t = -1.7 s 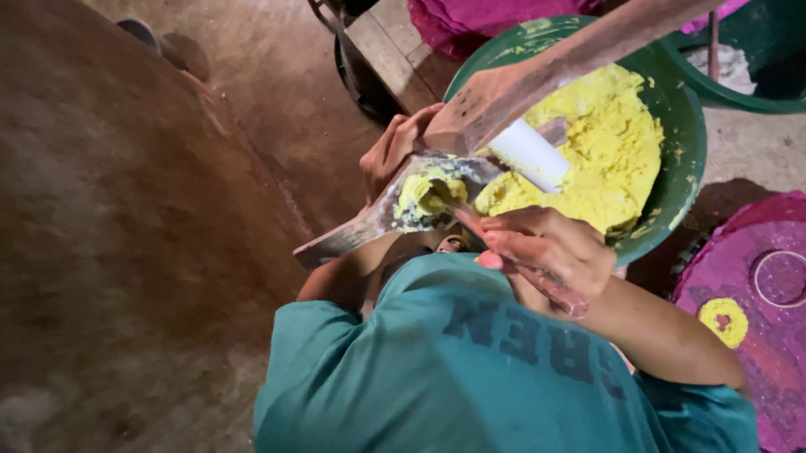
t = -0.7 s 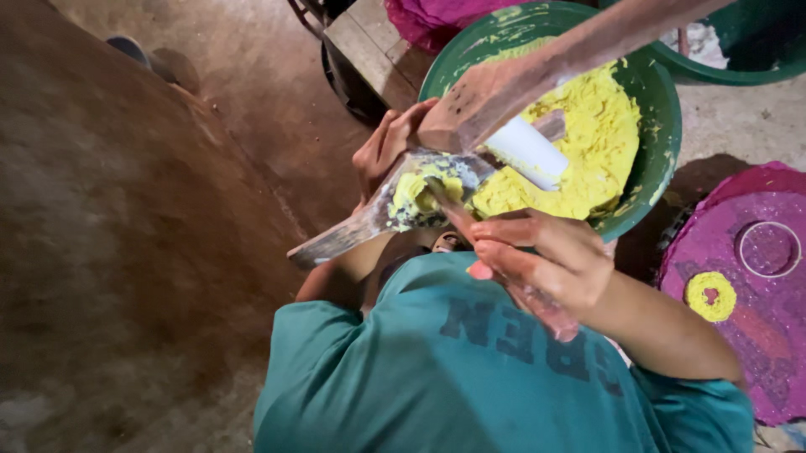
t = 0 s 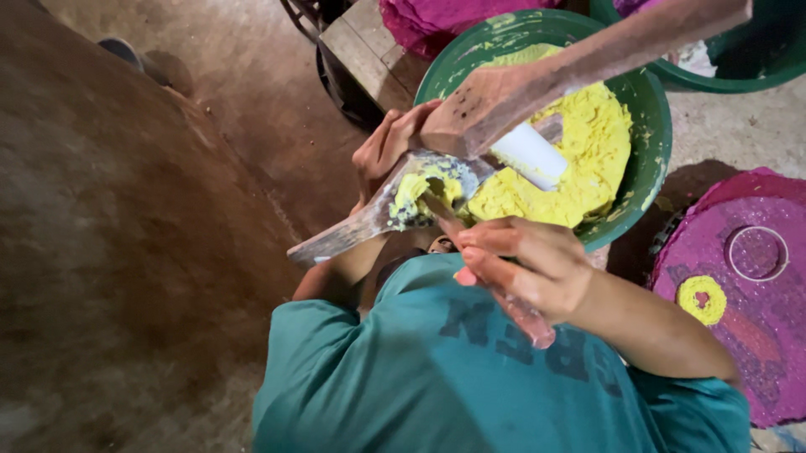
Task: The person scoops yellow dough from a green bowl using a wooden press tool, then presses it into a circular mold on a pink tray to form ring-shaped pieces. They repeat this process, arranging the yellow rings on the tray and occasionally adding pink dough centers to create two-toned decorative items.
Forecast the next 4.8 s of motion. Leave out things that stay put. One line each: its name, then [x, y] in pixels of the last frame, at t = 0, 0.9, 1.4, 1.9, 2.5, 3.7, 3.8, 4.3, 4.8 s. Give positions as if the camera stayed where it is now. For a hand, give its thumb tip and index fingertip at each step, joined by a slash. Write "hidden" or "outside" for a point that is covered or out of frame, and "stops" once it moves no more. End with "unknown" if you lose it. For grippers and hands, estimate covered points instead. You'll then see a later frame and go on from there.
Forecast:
wooden press base with brass barrel: [419, 191] [426, 183] [426, 189] [408, 200] [407, 212] [391, 135] [399, 123] [399, 79] [475, 100]
wooden press handle with white plunger: [481, 108] [477, 92] [471, 101] [448, 105] [455, 124] [384, 51] [393, 39] outside [542, 55]
wooden-handled knife: [479, 258] [473, 257] [477, 269] [715, 231] [663, 265] [558, 109] [542, 99] [500, 153] [535, 108]
left hand: [436, 135]/[429, 97] [439, 131]/[427, 100] [439, 131]/[425, 99] [415, 144]/[400, 111] [416, 156]/[410, 121] [420, 118]/[387, 94] [426, 108]/[395, 81] [428, 66]/[411, 40] [485, 119]/[491, 64]
right hand: [458, 266]/[472, 248] [459, 273]/[460, 258] [459, 281]/[463, 261] [729, 267]/[734, 257] [696, 295]/[698, 274] [581, 133]/[560, 103] [560, 124]/[544, 92] [530, 178]/[515, 153] [587, 145]/[579, 137]

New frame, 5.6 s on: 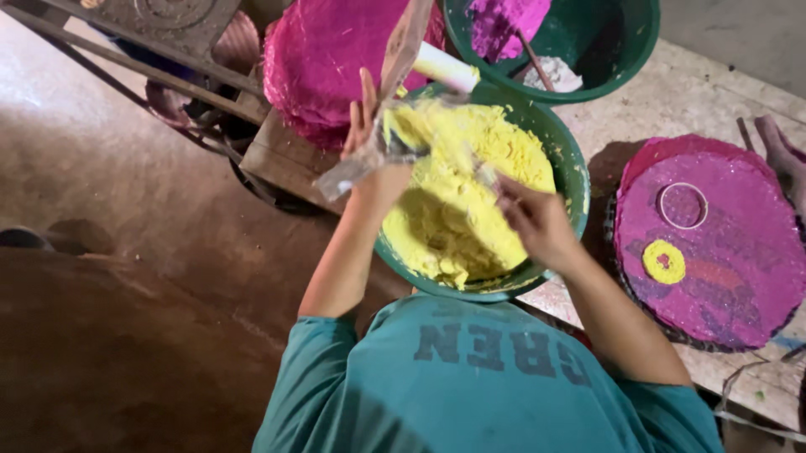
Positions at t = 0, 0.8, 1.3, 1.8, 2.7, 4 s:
wooden press base with brass barrel: [397, 136] [414, 144] [436, 167] [415, 179] [391, 156] [453, 153]
wooden press handle with white plunger: [403, 53] [415, 52] [482, 102] [451, 132] [407, 100] [497, 48]
wooden-handled knife: [489, 177] [507, 148] [494, 159] [482, 180] [499, 173] [492, 243]
left hand: [415, 128]/[403, 89] [430, 122]/[412, 90] [440, 158]/[438, 125] [420, 197]/[414, 146] [413, 165]/[400, 127] [454, 192]/[462, 162]
right hand: [500, 204]/[494, 173] [518, 175]/[515, 148] [514, 170]/[504, 166] [534, 193]/[523, 181] [532, 198]/[520, 165] [570, 195]/[588, 134]

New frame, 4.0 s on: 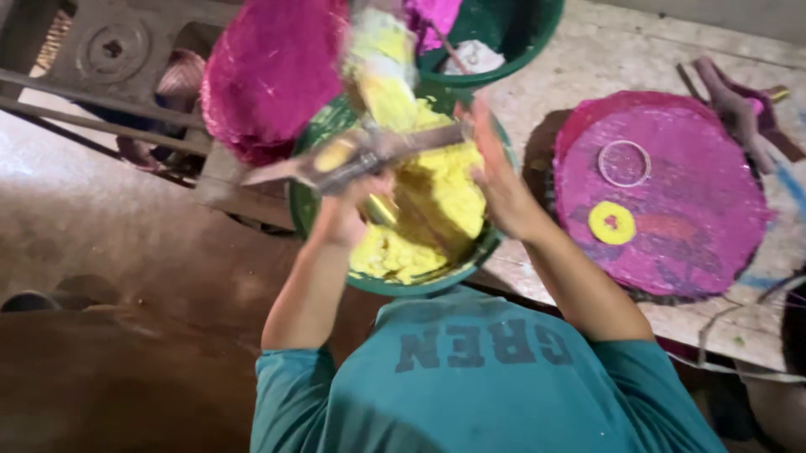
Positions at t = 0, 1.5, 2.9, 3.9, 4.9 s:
wooden press base with brass barrel: [365, 156] outside [716, 266] [674, 237] outside
wooden press handle with white plunger: [375, 44] outside [783, 247] [712, 223] outside
thin white ring mold: [623, 164] [623, 164] [623, 164] [623, 164] [655, 238]
round tray with pink liner: [657, 195] [706, 223] [745, 218] stops
left hand: [376, 193]/[377, 162] [615, 226]/[581, 194] [671, 181]/[700, 175] unknown
right hand: [471, 173]/[481, 107] outside outside/[781, 305] [765, 249]/[745, 276] outside

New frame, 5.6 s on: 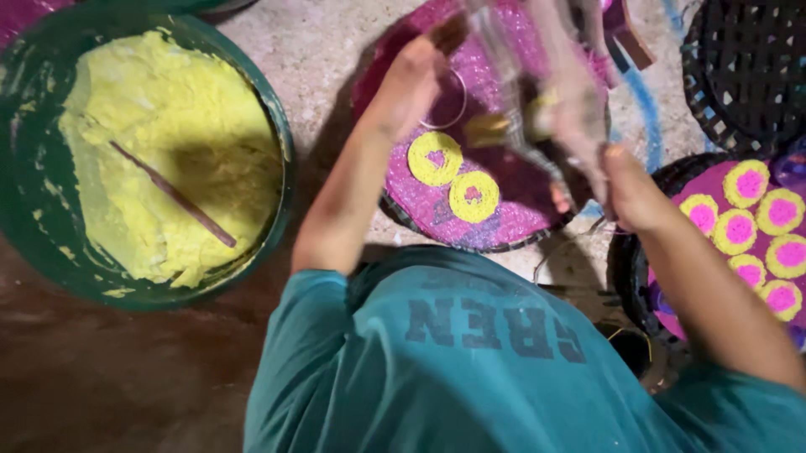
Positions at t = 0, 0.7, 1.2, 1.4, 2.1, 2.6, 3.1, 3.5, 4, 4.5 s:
wooden press base with brass barrel: [523, 123] [451, 101] [435, 89] [439, 98] [660, 132] [595, 132] [345, 341] outside outside outside
wooden press handle with white plunger: [577, 111] [472, 78] [450, 66] [456, 75] [726, 118] [649, 121] [389, 360] [147, 278] outside outside
wooden-handled knife: [171, 193] [171, 193] [171, 193] [171, 193] [171, 193] [171, 193] [171, 193] [171, 193] [183, 199] [110, 165]
thin white ring mold: [437, 97] [432, 106] [432, 106] [432, 106] [441, 95] [481, 20] stops
left hand: [446, 66]/[464, 16] [336, 4]/[365, 20] outside/[343, 8] outside/[352, 15] [462, 123]/[434, 47] [536, 189]/[587, 102] [346, 335]/[372, 290] [31, 311]/[50, 285] outside outside
right hand: [617, 144]/[556, 158] [506, 88]/[518, 133] [482, 77]/[494, 111] [491, 88]/[504, 125] [720, 197]/[638, 185] [630, 244]/[627, 204] [424, 340]/[441, 291] [149, 228]/[137, 198] [118, 195]/[131, 172] [94, 182]/[86, 175]

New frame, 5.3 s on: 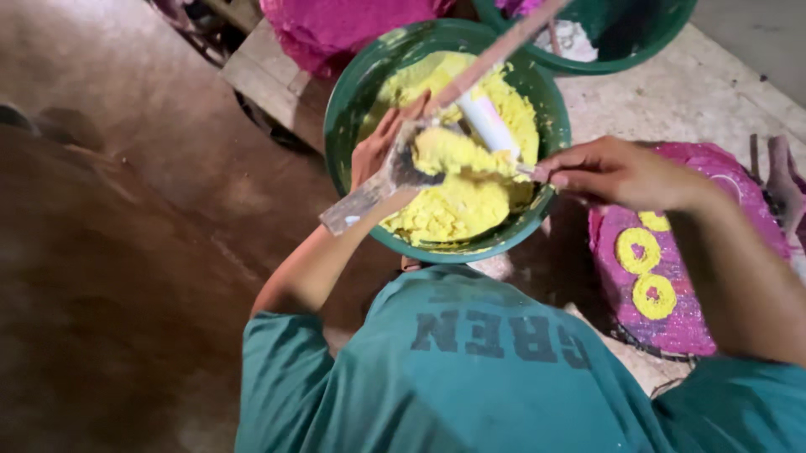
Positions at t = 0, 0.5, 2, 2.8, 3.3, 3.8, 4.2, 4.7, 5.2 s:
wooden press base with brass barrel: [416, 157] [420, 143] [434, 141] [413, 155] [373, 116] [340, 67] [575, 244] [707, 360] [801, 352]
wooden press handle with white plunger: [460, 86] [449, 82] [477, 70] [452, 97] [386, 30] outside [789, 199] outside outside
wooden-handled knife: [526, 171] [505, 158] [496, 141] [464, 165] [464, 171] [460, 178] [442, 168] stops
round tray with pink liner: [686, 245] [686, 245] [686, 245] [686, 245] [686, 245] [686, 245] [686, 245] [686, 245] [663, 241]
left hand: [441, 171]/[420, 97] [440, 161]/[430, 111] [423, 120]/[420, 68] [424, 163]/[412, 111] [393, 108]/[371, 58] [380, 85]/[369, 57] [575, 275]/[603, 241] [690, 383]/[691, 362] [713, 196]/[721, 174]
right hand: [557, 181]/[534, 176] [550, 193]/[539, 174] [518, 155]/[505, 146] [505, 182]/[499, 168] [477, 178]/[465, 148] [480, 196]/[463, 161] outside [793, 426]/outside outside/[752, 395]

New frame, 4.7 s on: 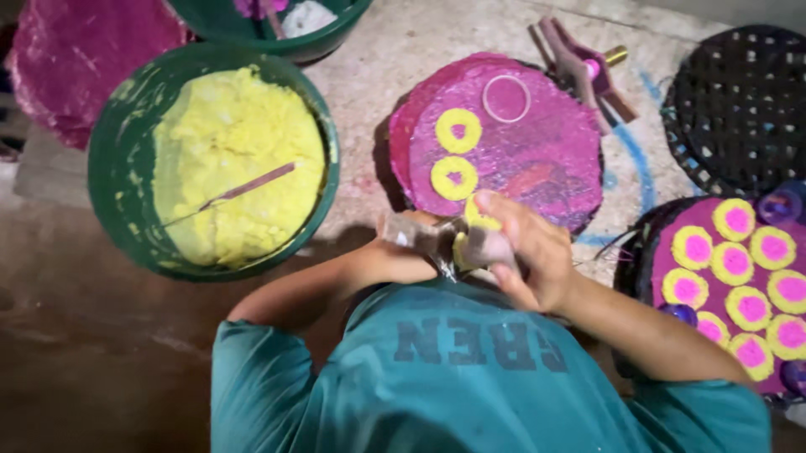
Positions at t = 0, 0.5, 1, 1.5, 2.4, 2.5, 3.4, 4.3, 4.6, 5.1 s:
wooden press base with brass barrel: [441, 245] [570, 185] [636, 192] [595, 182] [503, 189] [464, 203] [446, 168] [440, 166] [506, 178] [586, 147]
wooden press handle with white plunger: [489, 245] [623, 224] [668, 242] [653, 219] [564, 203] [527, 202] [479, 142] [468, 144] [548, 166] [645, 159]
thin white ring mold: [506, 98] [506, 98] [506, 98] [506, 98] [445, 178] [444, 177] [439, 166] [439, 166] [439, 166] [452, 139]
round tray with pink liner: [497, 151] [481, 146] [464, 138] [499, 178] [490, 171] stops
left hand: [468, 268]/[474, 247] [458, 93]/[458, 70] [382, 118]/[381, 105] [424, 178]/[404, 150] [435, 157]/[438, 120] [414, 127]/[446, 106] [367, 79]/[391, 80] [375, 74]/[403, 76] [443, 118]/[455, 95] [444, 177]/[448, 107]
right hand: [496, 266]/[506, 217] [588, 287]/[566, 241] [618, 281]/[607, 231] [593, 269]/[579, 221] [553, 266]/[515, 235] [548, 261]/[495, 249] [521, 165]/[504, 182] [495, 171]/[500, 203] [576, 194]/[545, 219] [659, 199]/[579, 198]

